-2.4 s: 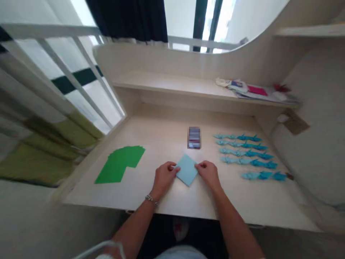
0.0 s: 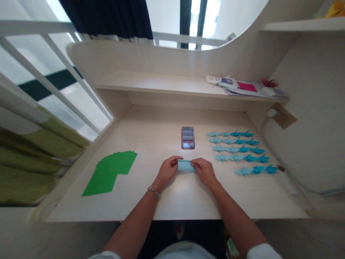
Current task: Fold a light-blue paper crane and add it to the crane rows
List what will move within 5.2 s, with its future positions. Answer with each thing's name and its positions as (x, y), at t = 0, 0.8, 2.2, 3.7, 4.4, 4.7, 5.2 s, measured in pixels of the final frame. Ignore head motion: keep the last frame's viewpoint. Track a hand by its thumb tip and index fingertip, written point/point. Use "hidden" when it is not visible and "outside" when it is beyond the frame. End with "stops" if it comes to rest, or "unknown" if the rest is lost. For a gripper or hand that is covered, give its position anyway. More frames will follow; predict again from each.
left hand: (180, 165)/(183, 160) (183, 166)/(184, 162) (182, 165)/(184, 161) (189, 163)/(191, 163) (189, 161)/(192, 159) (189, 162)/(192, 159) (189, 160)/(189, 160)

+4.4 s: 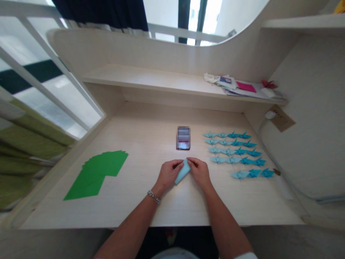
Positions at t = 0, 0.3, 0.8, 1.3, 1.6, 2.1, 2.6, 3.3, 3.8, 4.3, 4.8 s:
light-blue origami paper: (183, 172) (183, 172) (182, 172) (183, 174) (183, 172) (184, 169) (184, 167) (184, 163) stops
left hand: (183, 164)/(186, 162) (183, 165)/(186, 162) (183, 163)/(184, 163) (183, 163)/(184, 164) (183, 162)/(183, 163) (182, 159)/(182, 160) (181, 159)/(182, 158) (180, 165)/(181, 166) (180, 163)/(181, 166) (181, 165)/(182, 172) (180, 164)/(181, 173)
right hand: (189, 162)/(187, 159) (189, 163)/(186, 159) (187, 163)/(187, 159) (189, 162)/(190, 160) (190, 160)/(189, 160) (187, 162)/(187, 166) stops

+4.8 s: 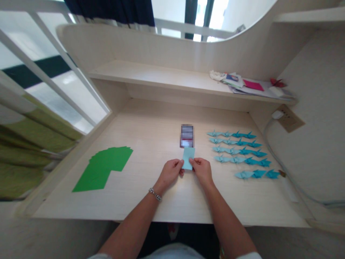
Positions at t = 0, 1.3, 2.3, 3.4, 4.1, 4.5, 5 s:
light-blue origami paper: (188, 159) (180, 166) (185, 172) (183, 166) (190, 171) (186, 168) (185, 169)
left hand: (184, 161)/(185, 171) (189, 168)/(185, 166) (181, 162)/(181, 163) (180, 161)/(180, 160) (175, 169)/(176, 171) (184, 166)/(185, 167) (184, 165)/(184, 165)
right hand: (191, 160)/(190, 165) (186, 174)/(186, 178) (192, 171)/(192, 173) (199, 160)/(198, 161) (196, 164)/(195, 166) (192, 164)/(191, 161) (191, 163)/(191, 160)

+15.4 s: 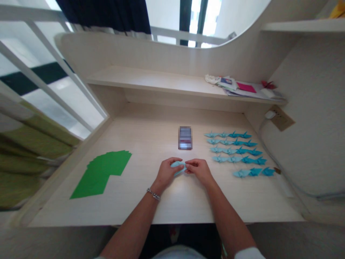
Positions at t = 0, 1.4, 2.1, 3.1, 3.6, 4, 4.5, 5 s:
left hand: (184, 166)/(182, 161) (183, 166)/(183, 161) (182, 163)/(183, 165) (182, 163)/(183, 166) (180, 161)/(181, 164) (182, 161)/(182, 165) (182, 159)/(183, 163) (182, 163)/(181, 159)
right hand: (186, 166)/(185, 164) (186, 167)/(184, 167) (186, 167)/(185, 166) (187, 168)/(188, 170) (188, 167)/(189, 169) (188, 165)/(188, 168) stops

